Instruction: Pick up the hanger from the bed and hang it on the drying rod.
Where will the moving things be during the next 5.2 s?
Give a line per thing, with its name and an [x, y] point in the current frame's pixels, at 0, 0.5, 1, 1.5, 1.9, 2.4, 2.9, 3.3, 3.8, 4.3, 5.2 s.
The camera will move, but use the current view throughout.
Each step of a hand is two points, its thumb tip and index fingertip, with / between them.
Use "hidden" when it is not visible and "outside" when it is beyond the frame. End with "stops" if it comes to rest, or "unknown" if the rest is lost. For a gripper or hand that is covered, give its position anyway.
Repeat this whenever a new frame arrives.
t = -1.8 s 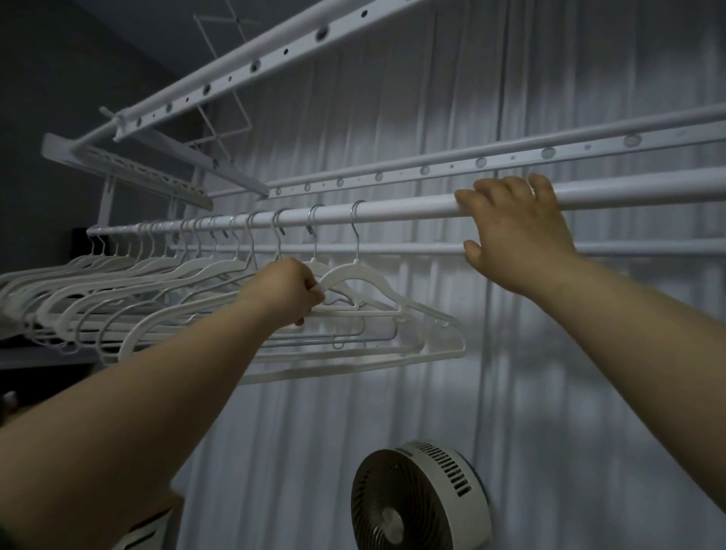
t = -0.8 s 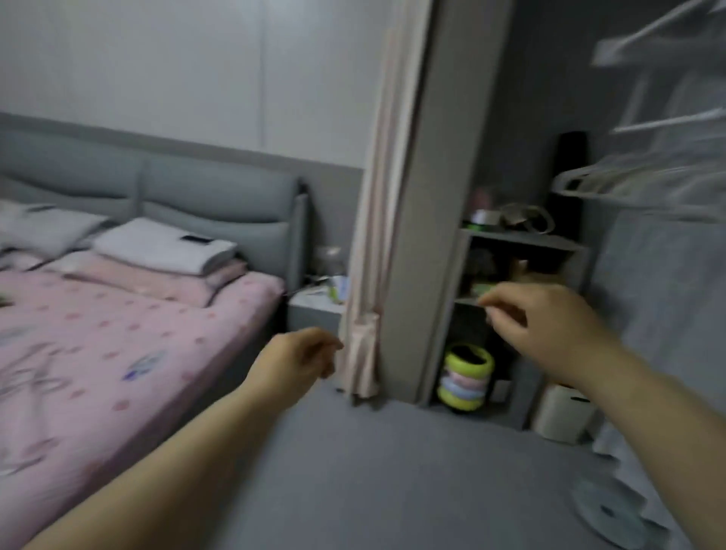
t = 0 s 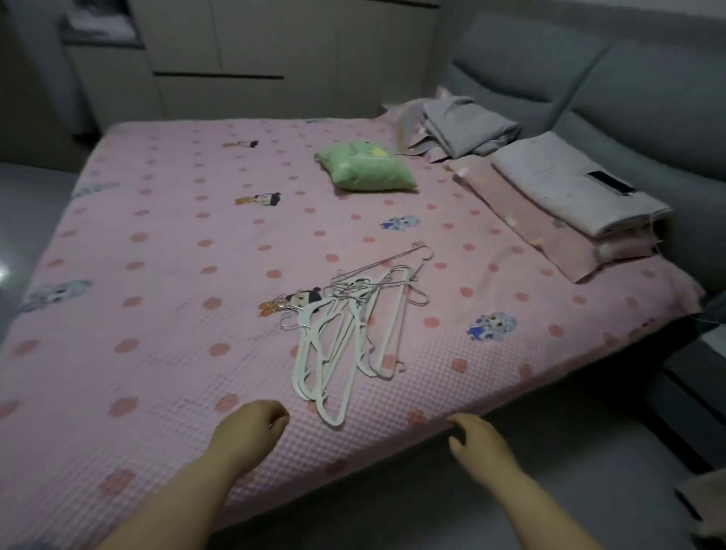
thin wire hanger: [386, 272] [386, 272] [380, 270] [390, 262] [418, 256] [596, 343] hidden hidden hidden hidden hidden
left hand: [287, 405]/[289, 405] [311, 331]/[297, 318] [308, 342]/[296, 325] [313, 333]/[292, 325] [307, 328]/[304, 312] [573, 331]/[582, 337] unknown
right hand: [449, 434]/[446, 415] [397, 343]/[398, 331] [406, 305]/[407, 302] [429, 310]/[421, 303] [463, 269]/[462, 274] [717, 314]/[686, 298] unknown

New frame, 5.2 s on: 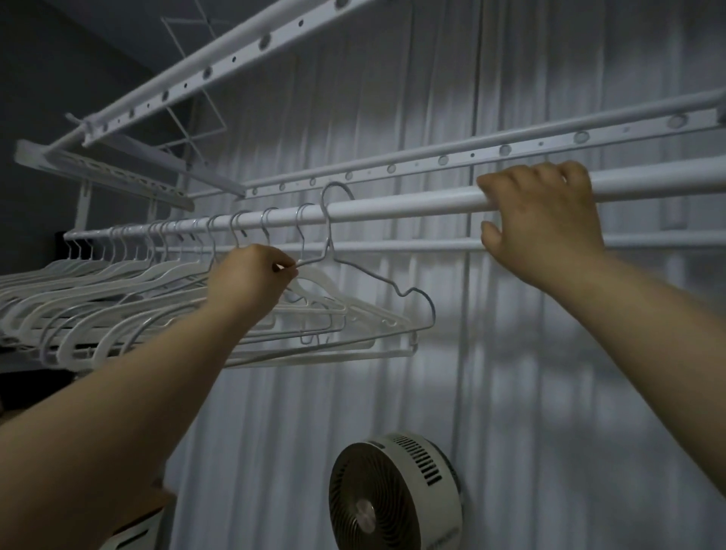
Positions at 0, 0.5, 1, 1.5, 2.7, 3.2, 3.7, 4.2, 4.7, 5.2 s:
thin wire hanger: [318, 306] [324, 322] [322, 327] [336, 321] stops
left hand: [294, 262]/[294, 263] [300, 277]/[300, 280] [291, 284]/[279, 257] outside unknown
right hand: [483, 214]/[482, 176] [487, 215]/[484, 170] [453, 249]/[440, 221] [19, 393]/[14, 398] unknown

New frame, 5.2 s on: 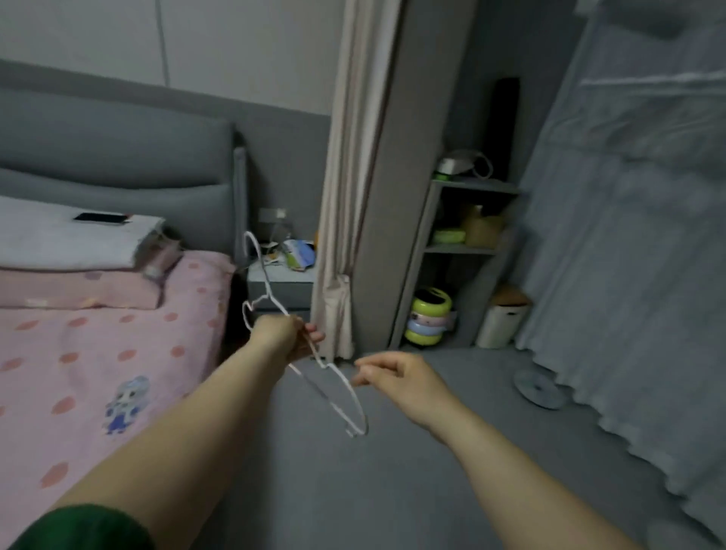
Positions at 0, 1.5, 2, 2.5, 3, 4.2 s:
thin wire hanger: [301, 357] outside outside outside outside hidden
left hand: [295, 323]/[303, 321] outside outside outside outside outside/[506, 548]
right hand: [361, 371]/[348, 373] outside outside outside outside [698, 433]/[658, 419]

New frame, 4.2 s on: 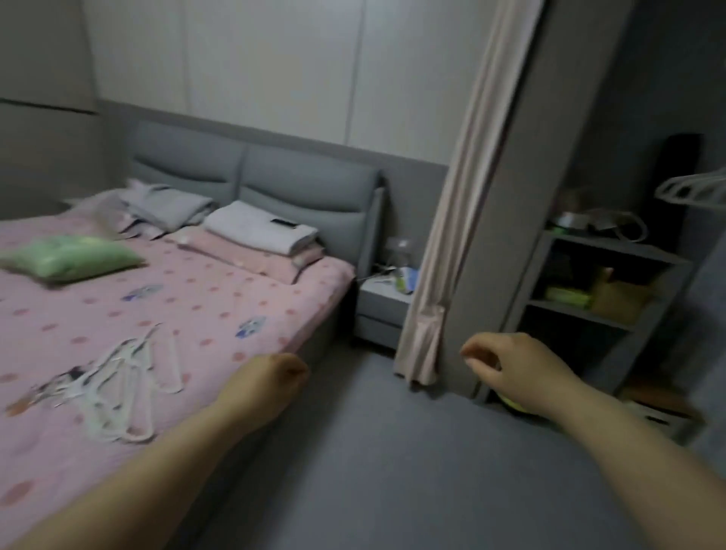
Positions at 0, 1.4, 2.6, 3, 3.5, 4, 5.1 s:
white plastic hanger: [157, 361] [157, 361] [192, 295] [292, 266] [426, 298] hidden hidden
left hand: [306, 367]/[313, 367] [59, 418]/[25, 433] [175, 309]/[180, 315] [292, 271]/[289, 268] [404, 291]/[405, 290] outside unknown
right hand: [463, 358]/[453, 351] [156, 387]/[158, 377] [205, 303]/[218, 310] [285, 288]/[300, 293] [465, 355]/[489, 329] unknown

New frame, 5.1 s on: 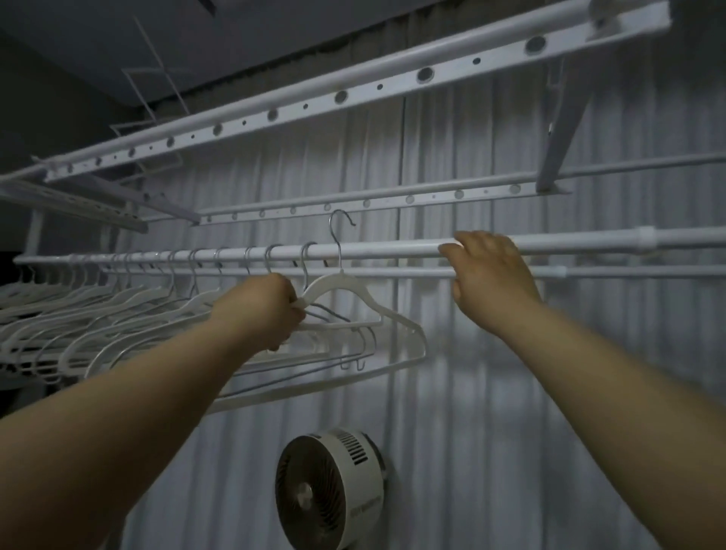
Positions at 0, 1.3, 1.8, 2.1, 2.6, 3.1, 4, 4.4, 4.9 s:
left hand: [298, 306]/[295, 325] [258, 303]/[254, 287] unknown
right hand: [458, 271]/[439, 238] [368, 267]/[366, 236] unknown

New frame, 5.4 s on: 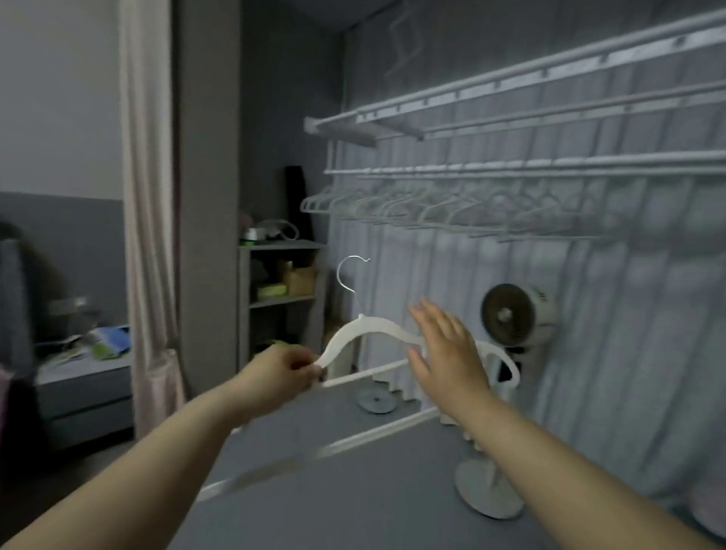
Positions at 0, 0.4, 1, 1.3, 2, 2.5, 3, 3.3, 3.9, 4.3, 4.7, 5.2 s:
white plastic hanger: [363, 386] [611, 376] [616, 262] [603, 225] [612, 217] [617, 219] [615, 222] [633, 229] hidden hidden hidden hidden
left hand: [320, 361]/[320, 381] [576, 351]/[575, 360] [590, 239]/[586, 243] [587, 205]/[585, 203] [599, 200]/[595, 203] [604, 202]/[600, 204] [608, 202]/[596, 199] [599, 209]/[592, 211] [420, 348]/[399, 357] outside unknown
right hand: [409, 353]/[407, 334] [662, 343]/[646, 330] [676, 250]/[671, 235] [682, 213]/[669, 199] [696, 179]/[700, 155] [695, 178]/[696, 155] [675, 180]/[675, 157] [629, 206]/[620, 197] [491, 284]/[477, 282] [254, 531]/[235, 531] outside outside

